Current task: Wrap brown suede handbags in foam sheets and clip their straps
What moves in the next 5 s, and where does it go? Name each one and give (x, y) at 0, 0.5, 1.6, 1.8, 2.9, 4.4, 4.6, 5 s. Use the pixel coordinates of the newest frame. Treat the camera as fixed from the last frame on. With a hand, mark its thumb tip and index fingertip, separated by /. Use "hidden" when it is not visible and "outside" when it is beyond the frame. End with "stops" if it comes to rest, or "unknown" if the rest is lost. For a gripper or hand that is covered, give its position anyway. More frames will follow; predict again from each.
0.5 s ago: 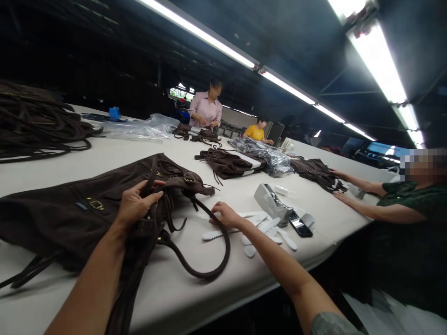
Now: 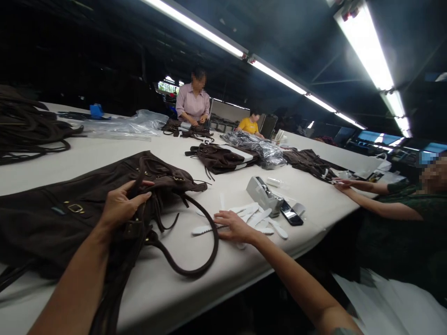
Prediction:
brown suede handbag: (80, 216) hidden (115, 214) (139, 223) (147, 212) (121, 192) (124, 192) (122, 196)
right hand: (217, 238)/(210, 224) (221, 215)/(221, 214) (217, 216)/(217, 202) (234, 240)/(227, 211) (233, 261)/(220, 261) (217, 220)/(217, 220) (215, 223)/(217, 225) (189, 252)/(186, 257)

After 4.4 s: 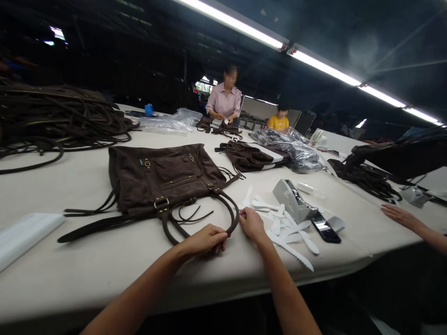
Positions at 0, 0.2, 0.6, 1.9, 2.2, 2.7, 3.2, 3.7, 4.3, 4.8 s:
brown suede handbag: (164, 179) (166, 179) (166, 182) (175, 182) (178, 183) (181, 182) (186, 182) stops
white serrated plastic strap tie: hidden hidden (212, 243) (220, 244) (221, 234) (226, 230) (230, 235) (230, 238) (228, 240) (227, 238)
left hand: (231, 236)/(225, 252) (223, 239)/(223, 248) (211, 230)/(213, 245) (213, 248)/(218, 235) (213, 241)/(217, 242) (217, 240)/(221, 236) (223, 240)/(227, 249) (223, 248)/(231, 237) (231, 239)/(221, 247) (232, 238)/(222, 247)
right hand: (240, 217)/(240, 217) (238, 219)/(240, 222) (214, 242)/(211, 246) (222, 249)/(216, 245) (224, 238)/(218, 240) (230, 235)/(225, 236) (235, 235)/(230, 231) (239, 235)/(232, 232) (232, 237)/(228, 246) (231, 239)/(228, 237)

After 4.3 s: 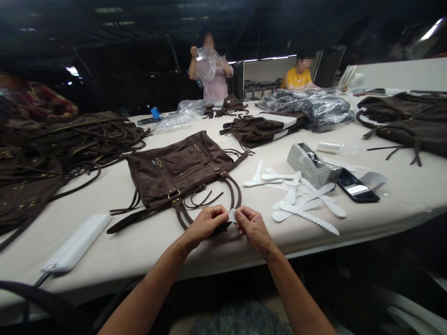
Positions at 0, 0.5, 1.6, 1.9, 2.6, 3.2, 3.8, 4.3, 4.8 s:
white serrated plastic strap tie: (232, 215) (230, 213) (225, 222) (228, 222) (238, 220) (235, 224) (232, 225) (247, 222) (240, 224)
left hand: (232, 214)/(227, 222) (233, 213)/(227, 222) (230, 223)/(229, 217) (225, 224)/(224, 224) (237, 215)/(235, 221) (235, 227)/(236, 231) (227, 209)/(223, 215) (238, 228)/(245, 212) (230, 224)/(235, 210)
right hand: (235, 212)/(234, 220) (234, 214)/(233, 213) (228, 223)/(232, 230) (230, 226)/(232, 232) (240, 218)/(237, 227) (238, 221)/(235, 236) (238, 234)/(243, 250) (254, 219)/(255, 236) (247, 220)/(248, 238)

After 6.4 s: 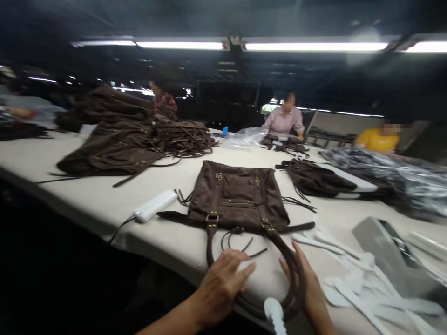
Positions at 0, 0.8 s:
brown suede handbag: (237, 197) (242, 176)
white serrated plastic strap tie: (275, 315) (236, 200)
left hand: (246, 281)/(257, 266) (241, 194)/(238, 190)

